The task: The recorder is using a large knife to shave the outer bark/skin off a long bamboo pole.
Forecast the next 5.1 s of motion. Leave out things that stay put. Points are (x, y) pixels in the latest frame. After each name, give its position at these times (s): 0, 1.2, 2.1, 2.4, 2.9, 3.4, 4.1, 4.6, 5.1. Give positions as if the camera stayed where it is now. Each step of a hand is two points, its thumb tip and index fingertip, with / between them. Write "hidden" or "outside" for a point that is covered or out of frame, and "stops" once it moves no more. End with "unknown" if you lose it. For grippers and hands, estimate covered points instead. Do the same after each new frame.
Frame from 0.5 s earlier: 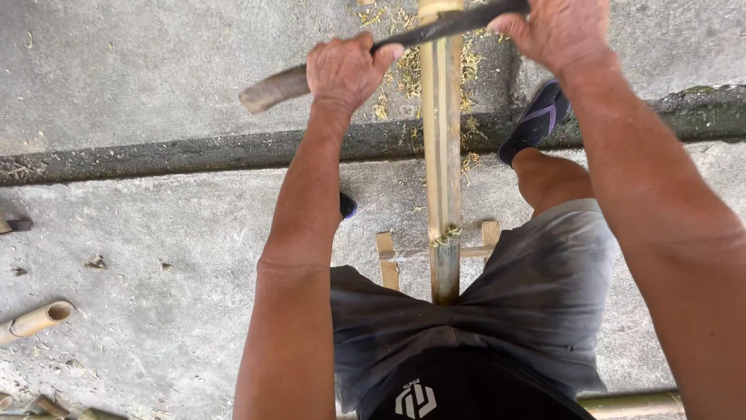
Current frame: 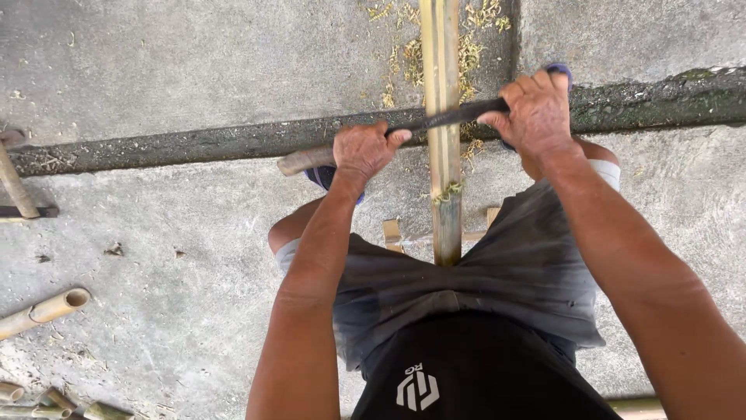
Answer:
large knife with wooden handle: (429, 121) outside (435, 131) (437, 178) (431, 102) (430, 8) (438, 151) (439, 183) (440, 11)
left hand: (411, 134)/(383, 145) (412, 16)/(383, 32) (417, 144)/(391, 153) (418, 187)/(392, 192) (412, 114)/(382, 130) (412, 26)/(385, 39) (420, 162)/(393, 168) (418, 192)/(393, 198) (415, 33)/(392, 49)
right hand: (476, 119)/(511, 103) outside (483, 129)/(514, 109) (480, 177)/(504, 157) (481, 98)/(510, 79) (491, 3)/outside (482, 152)/(513, 133) (483, 185)/(508, 167) (501, 5)/outside

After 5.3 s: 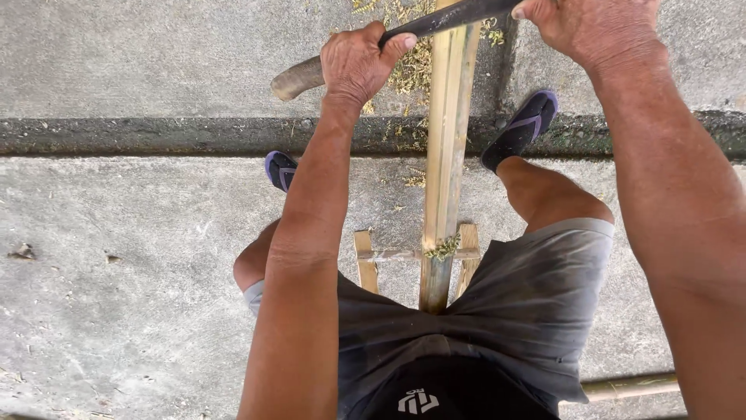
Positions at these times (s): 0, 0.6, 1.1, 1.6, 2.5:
large knife with wooden handle: (443, 19) (434, 168) (429, 223) (437, 23) (434, 241)
left hand: (414, 46)/(383, 55) (408, 181)/(378, 184) (403, 230)/(375, 229) (402, 53)/(372, 64) (403, 245)/(375, 242)
right hand: (516, 14)/outside (481, 175)/(518, 151) (478, 234)/(499, 205) (506, 29)/(534, 15) (480, 249)/(501, 226)

